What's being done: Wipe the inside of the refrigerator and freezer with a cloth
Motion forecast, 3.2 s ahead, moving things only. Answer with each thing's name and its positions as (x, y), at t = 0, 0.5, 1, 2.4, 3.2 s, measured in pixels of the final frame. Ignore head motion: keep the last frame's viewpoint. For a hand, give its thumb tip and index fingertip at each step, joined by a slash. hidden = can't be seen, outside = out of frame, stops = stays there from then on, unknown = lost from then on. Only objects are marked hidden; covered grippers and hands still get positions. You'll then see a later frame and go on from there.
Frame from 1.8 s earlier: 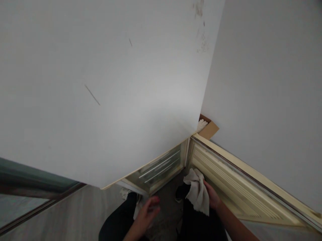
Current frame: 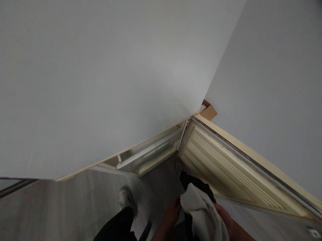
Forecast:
white cleaning cloth: (202, 214) (209, 217) (207, 214) (208, 218) (161, 153)
white plastic freezer drawer: (148, 146) (146, 146) (152, 150) (156, 158) (156, 161)
left hand: (181, 198)/(182, 196) (145, 159)/(134, 151) (144, 165)/(141, 161) (154, 185)/(155, 179) (156, 187)/(154, 178)
right hand: (205, 206)/(196, 215) (212, 206)/(210, 218) (210, 207)/(201, 210) (210, 206)/(208, 215) (166, 148)/(164, 146)

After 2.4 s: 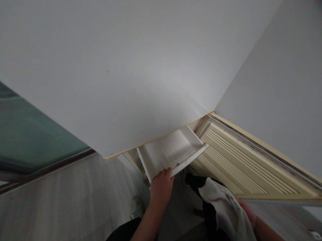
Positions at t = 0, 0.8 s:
white cleaning cloth: (225, 210) (180, 146)
right hand: (226, 199)/(225, 207) (186, 141)/(181, 140)

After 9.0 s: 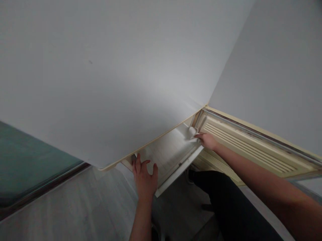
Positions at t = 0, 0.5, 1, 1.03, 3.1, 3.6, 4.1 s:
white cleaning cloth: (194, 132) (181, 170) (191, 148) (191, 147) (140, 204) (145, 184) hidden
left hand: (155, 164)/(151, 161) (148, 166)/(150, 161) (147, 167)/(150, 161) (147, 167)/(149, 160) (128, 170)/(132, 165) (126, 171)/(130, 168) (149, 168)/(149, 162)
right hand: (202, 141)/(194, 139) (157, 184)/(161, 185) unknown

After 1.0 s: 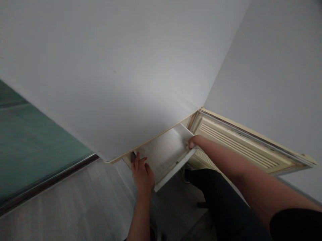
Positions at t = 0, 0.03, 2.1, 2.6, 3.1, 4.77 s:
white cleaning cloth: (187, 147) (188, 146) (139, 200) (144, 181) hidden (172, 177)
left hand: (146, 164)/(148, 158) (146, 164)/(148, 158) (128, 167)/(132, 162) (127, 167)/(130, 164) (148, 165)/(148, 159) (152, 162)/(151, 158)

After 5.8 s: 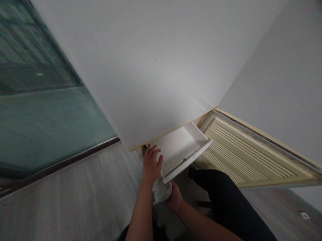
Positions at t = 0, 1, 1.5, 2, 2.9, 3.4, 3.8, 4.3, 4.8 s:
white cleaning cloth: (162, 191) (180, 140) (171, 150) (171, 161) (178, 177) (177, 181) (183, 181) (191, 156) (197, 162)
white plastic freezer drawer: (178, 149) (168, 145) (162, 144) stops
left hand: (161, 156)/(161, 152) (155, 160)/(154, 153) (166, 155)/(168, 151) (167, 155)/(175, 155) (179, 170)/(181, 167) (180, 165)/(181, 170) (187, 165)/(187, 168) (199, 169)/(194, 156) (192, 169)/(193, 165)
right hand: (167, 176)/(161, 180) (174, 137)/(172, 135) (170, 163)/(168, 161) (173, 180)/(171, 166) (187, 175)/(181, 171) unknown

